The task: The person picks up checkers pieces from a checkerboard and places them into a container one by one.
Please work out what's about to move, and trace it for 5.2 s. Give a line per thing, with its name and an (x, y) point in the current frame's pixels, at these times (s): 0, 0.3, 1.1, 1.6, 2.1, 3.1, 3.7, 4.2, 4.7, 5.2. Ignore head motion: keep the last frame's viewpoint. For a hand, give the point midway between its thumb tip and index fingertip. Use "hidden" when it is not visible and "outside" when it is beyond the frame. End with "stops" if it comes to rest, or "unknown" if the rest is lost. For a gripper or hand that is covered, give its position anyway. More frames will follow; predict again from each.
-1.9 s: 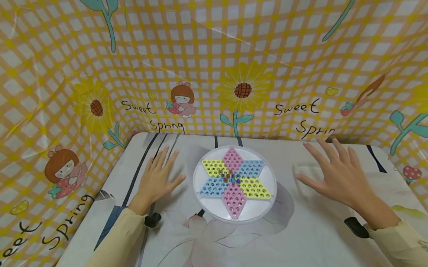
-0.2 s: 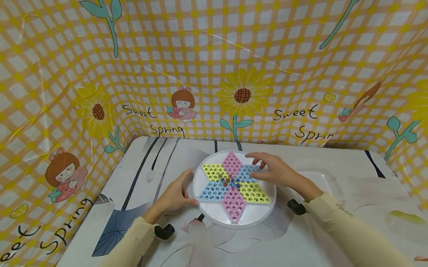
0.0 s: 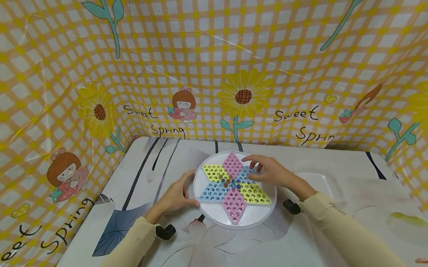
blue glass marble: (238, 182) (238, 182) (238, 181) (238, 181) (239, 180) (240, 170) (251, 166) (272, 164) (292, 164) (306, 165)
right hand: (256, 169) (251, 175) (250, 181) (250, 181) (250, 180) (252, 170) (263, 166) (284, 164) (303, 164) (315, 164)

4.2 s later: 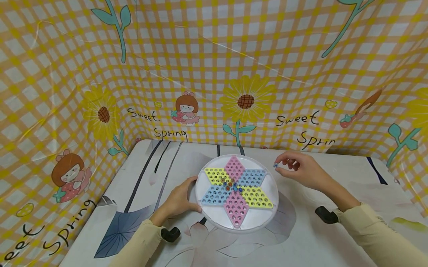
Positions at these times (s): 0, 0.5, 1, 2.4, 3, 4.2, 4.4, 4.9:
blue glass marble: (276, 165) (296, 165) (309, 165) (311, 169) (316, 196) stops
right hand: (286, 167) (305, 167) (316, 167) (319, 170) (318, 166) (311, 160) (309, 160) (300, 163)

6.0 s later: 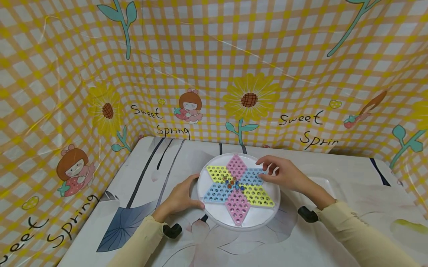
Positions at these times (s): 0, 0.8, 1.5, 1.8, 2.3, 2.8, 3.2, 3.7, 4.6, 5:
dark blue glass marble: (242, 188) (242, 188) (242, 188) (242, 187) (241, 187) (242, 186) (242, 185) (242, 181) (244, 176) (246, 174)
right hand: (269, 171) (257, 178) (253, 186) (253, 188) (252, 187) (252, 187) (253, 185) (254, 183) (255, 177) (257, 175)

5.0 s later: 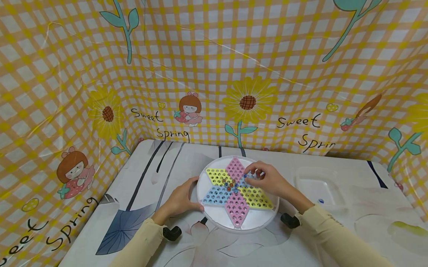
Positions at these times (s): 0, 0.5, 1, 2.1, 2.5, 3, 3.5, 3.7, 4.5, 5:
dark blue glass marble: (245, 176) (259, 171) (280, 170) (307, 171) (308, 172) (308, 173) (308, 173) (308, 174) (318, 204) (318, 204)
right hand: (256, 177) (269, 172) (289, 170) (315, 170) (316, 171) (315, 172) (315, 173) (315, 172) (316, 170) (316, 169)

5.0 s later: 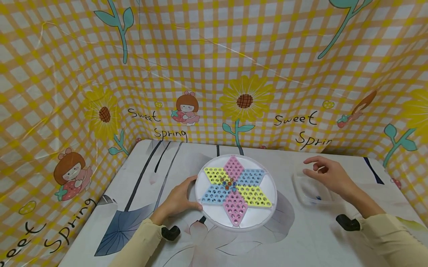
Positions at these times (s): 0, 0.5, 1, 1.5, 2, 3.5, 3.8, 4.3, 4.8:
right hand: (313, 166) (307, 162) (296, 161) (285, 162) (275, 166) (248, 182) (245, 185) (244, 189) (244, 190)

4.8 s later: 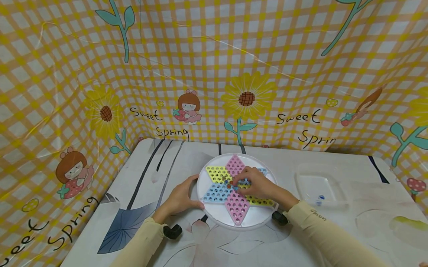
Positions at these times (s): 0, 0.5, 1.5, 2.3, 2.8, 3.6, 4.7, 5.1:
light blue glass marble: (236, 188) (236, 187) (244, 177) (256, 168) (263, 167) (289, 162) (315, 167) (316, 169)
right hand: (246, 189) (247, 187) (256, 178) (267, 168) (273, 166) (298, 163) (324, 166) (325, 168)

